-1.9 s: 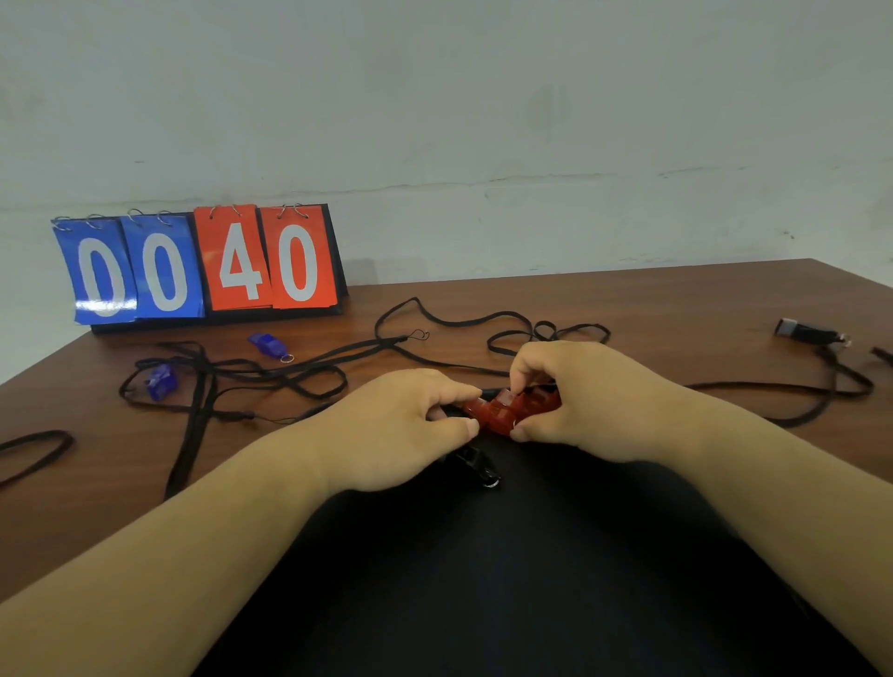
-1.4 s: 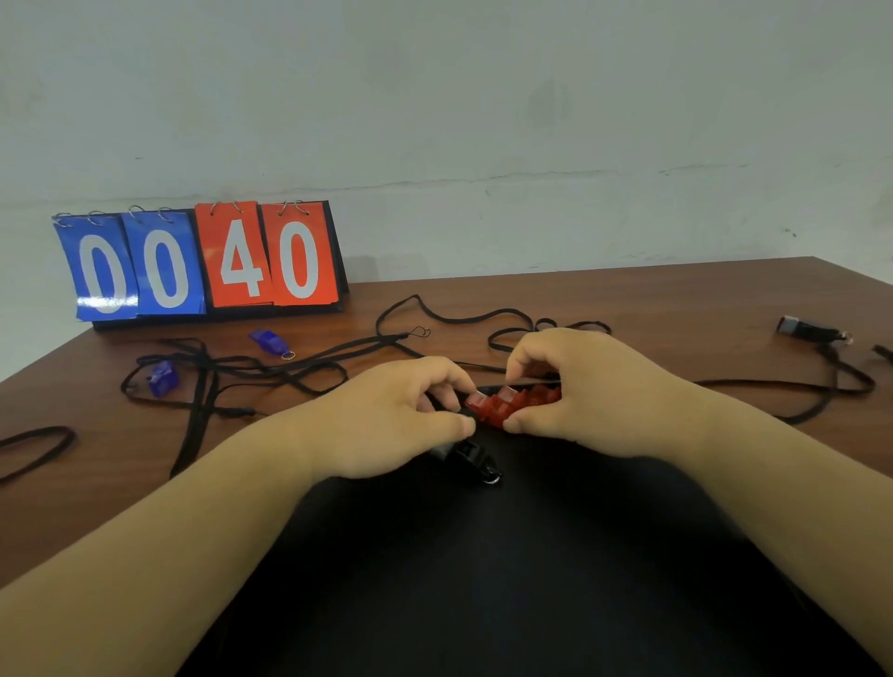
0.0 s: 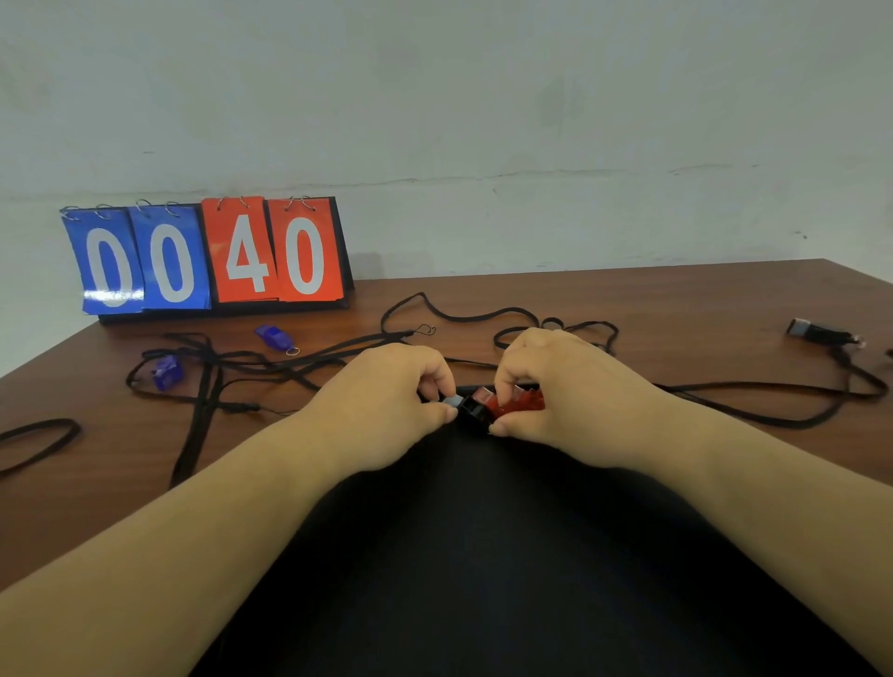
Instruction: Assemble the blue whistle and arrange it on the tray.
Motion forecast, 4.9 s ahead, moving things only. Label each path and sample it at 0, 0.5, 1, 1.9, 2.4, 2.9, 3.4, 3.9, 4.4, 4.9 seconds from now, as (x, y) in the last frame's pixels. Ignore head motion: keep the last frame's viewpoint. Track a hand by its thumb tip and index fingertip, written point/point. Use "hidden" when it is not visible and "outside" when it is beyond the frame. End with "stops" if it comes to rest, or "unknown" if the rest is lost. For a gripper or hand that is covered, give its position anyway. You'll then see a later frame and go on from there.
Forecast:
blue whistle: (167, 371) (167, 371) (173, 370) (181, 367) (259, 346) (488, 519) (473, 520) (473, 520) (461, 499) (472, 469)
blue whistle: (276, 338) (276, 338) (276, 338) (278, 321) (421, 387) (541, 482) (506, 434) (440, 450) (432, 432) (433, 409)
left hand: (457, 407)/(459, 391) (447, 387)/(448, 367) (216, 386)/(217, 345) (178, 374)/(192, 351) (251, 363)/(278, 322) (480, 527)/(491, 475) (488, 455)/(516, 423) (433, 457)/(446, 431) (428, 433)/(437, 405) (425, 413)/(430, 379)
right hand: (487, 427)/(498, 406) (481, 423)/(479, 387) (339, 364)/(338, 329) (260, 337)/(272, 323) (392, 431)/(416, 387) (552, 529)/(530, 467) (523, 457)/(516, 444) (497, 497)/(494, 464) (488, 497)/(481, 486) (492, 472)/(494, 466)

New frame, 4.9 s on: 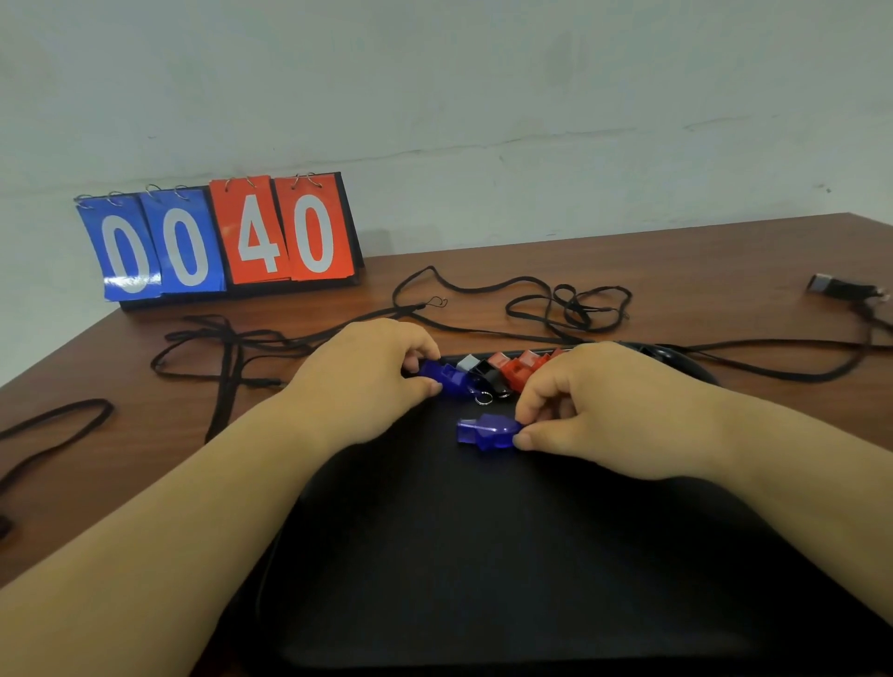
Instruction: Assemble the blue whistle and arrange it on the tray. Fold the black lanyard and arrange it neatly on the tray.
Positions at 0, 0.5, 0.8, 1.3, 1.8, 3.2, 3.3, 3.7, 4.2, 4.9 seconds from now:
blue whistle: (488, 431) (490, 431) (492, 425) (490, 419) (480, 425) (416, 376) stops
left hand: (440, 381)/(444, 348) (441, 375)/(441, 341) (467, 377)/(473, 342) (485, 439)/(509, 406) (466, 432)/(485, 405) (418, 384)/(417, 332) (421, 397)/(418, 342) (402, 512)/(394, 424) (654, 472)/(635, 391) (835, 287)/(837, 255)
right hand: (508, 433)/(510, 427) (511, 432)/(513, 427) (512, 425)/(516, 427) (511, 413)/(518, 429) (510, 433)/(507, 415) (502, 412)/(491, 356) (497, 413)/(489, 358) (506, 484)/(485, 387) (805, 447)/(756, 359) (852, 297)/(846, 281)

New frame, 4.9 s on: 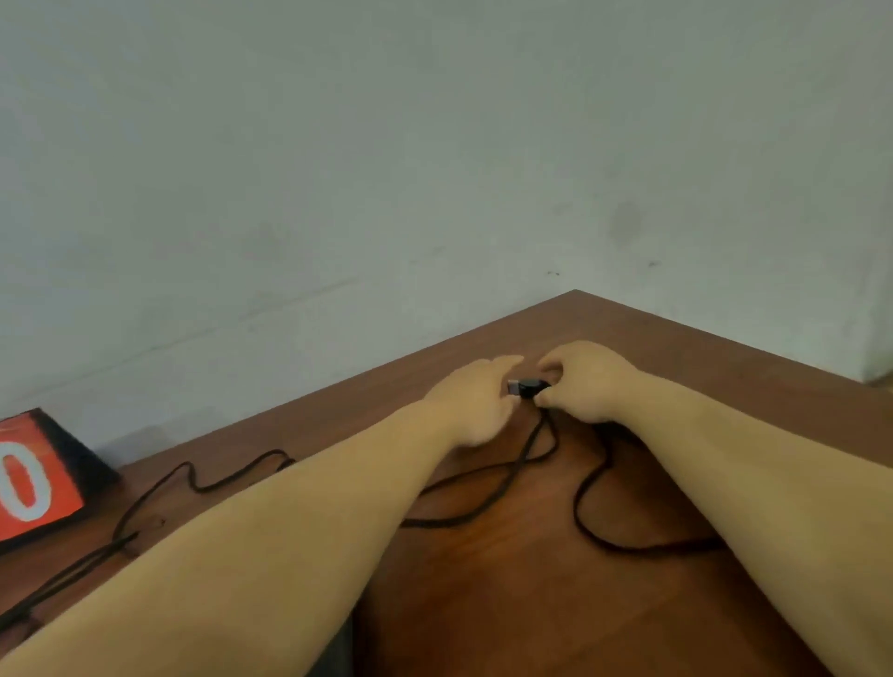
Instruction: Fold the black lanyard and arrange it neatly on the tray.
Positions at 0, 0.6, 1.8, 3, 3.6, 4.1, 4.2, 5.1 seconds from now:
black whistle: (527, 387) (392, 372) outside outside outside outside outside outside
left hand: (517, 395)/(521, 360) (379, 383)/(389, 369) outside outside outside outside outside outside
right hand: (534, 399)/(539, 378) (401, 380)/(400, 365) outside outside/(27, 634) outside/(45, 657) outside outside outside

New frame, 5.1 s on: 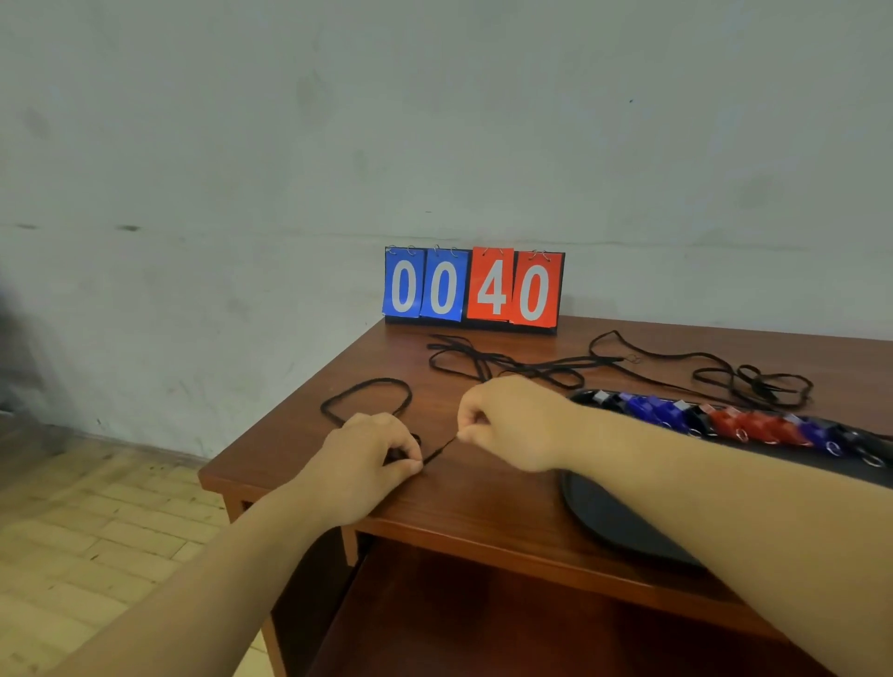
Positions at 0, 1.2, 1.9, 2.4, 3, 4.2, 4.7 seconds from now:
black lanyard: (384, 426) (805, 334) (775, 355) (788, 345) (772, 345) (774, 349) (773, 356)
left hand: (422, 462)/(421, 469) (767, 259)/(782, 247) (713, 278)/(734, 268) (706, 302)/(711, 294) (673, 323)/(679, 306) (669, 318)/(678, 308) (682, 319)/(695, 310)
right hand: (455, 431)/(461, 439) (775, 344)/(782, 356) (760, 364)/(757, 371) (828, 343)/(838, 348) (835, 341)/(840, 348) (813, 354)/(814, 358) (783, 385)/(785, 400)

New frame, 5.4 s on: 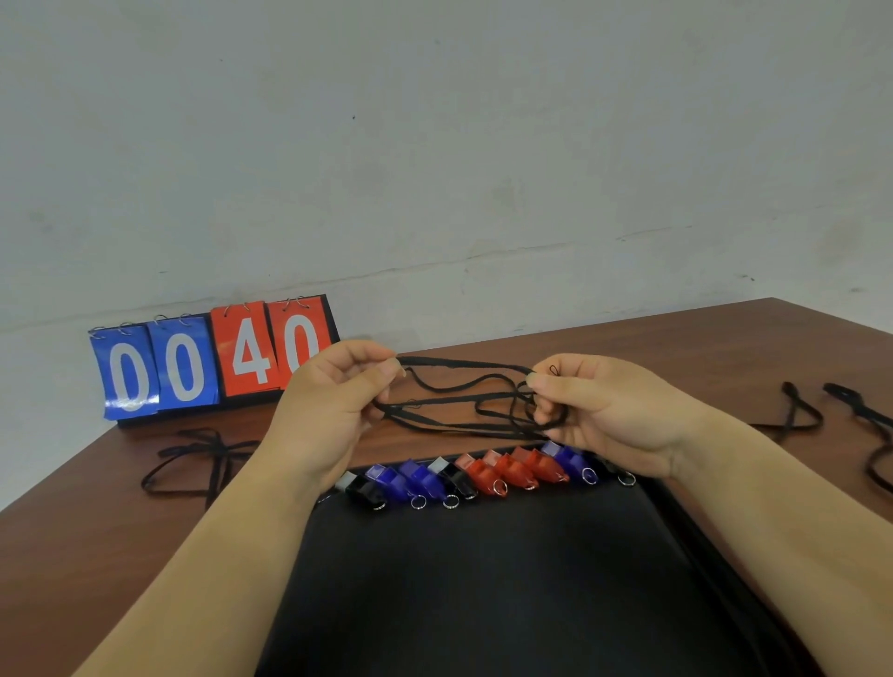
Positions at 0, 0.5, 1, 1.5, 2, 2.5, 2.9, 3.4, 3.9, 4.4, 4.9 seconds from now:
black lanyard: (462, 395) (462, 399) (481, 399) (483, 422) (504, 559) outside outside outside outside (568, 676) (568, 676)
left hand: (389, 367)/(395, 355) (384, 366)/(386, 355) (403, 412)/(415, 400) (406, 448)/(418, 432) (413, 587)/(418, 587) outside outside outside outside (593, 675)/(596, 663) outside
right hand: (523, 382)/(536, 393) (533, 386)/(538, 394) (556, 373)/(553, 376) (561, 393)/(560, 397) (595, 527)/(591, 528) outside outside outside/(620, 668) outside (709, 646)/(676, 616) outside

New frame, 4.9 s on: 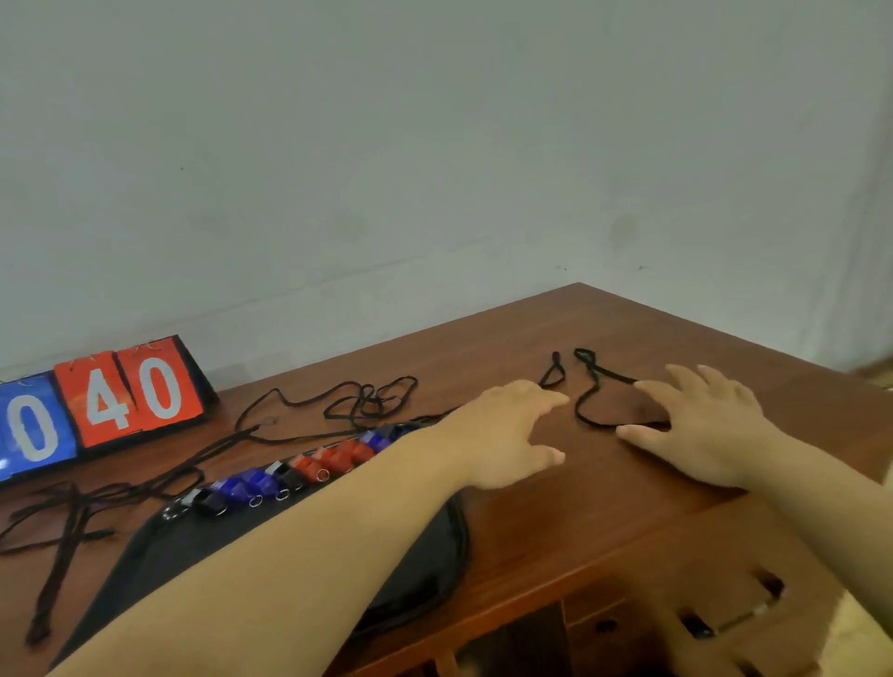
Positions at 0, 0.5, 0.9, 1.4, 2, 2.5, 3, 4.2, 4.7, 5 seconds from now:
black lanyard: (611, 389) (614, 421) (548, 402) (318, 398) (261, 436) (258, 452) (234, 441) (244, 501) (258, 467) (272, 478)
left hand: (568, 452)/(572, 390) (590, 417)/(583, 427) (487, 363)/(488, 376) (271, 404)/(303, 380) (131, 391)/(112, 447) (156, 406)/(156, 450) (157, 404)/(162, 437) (211, 440)/(238, 408) (236, 471)/(244, 416) (254, 490)/(267, 475)
right hand: (612, 421)/(632, 379) (640, 422)/(633, 417) (603, 373)/(601, 392) (251, 335)/(246, 352) (271, 393)/(273, 395) (289, 396)/(294, 407) (290, 401)/(292, 429) (241, 429)/(240, 451) (255, 418)/(255, 442) (238, 435)/(235, 458)

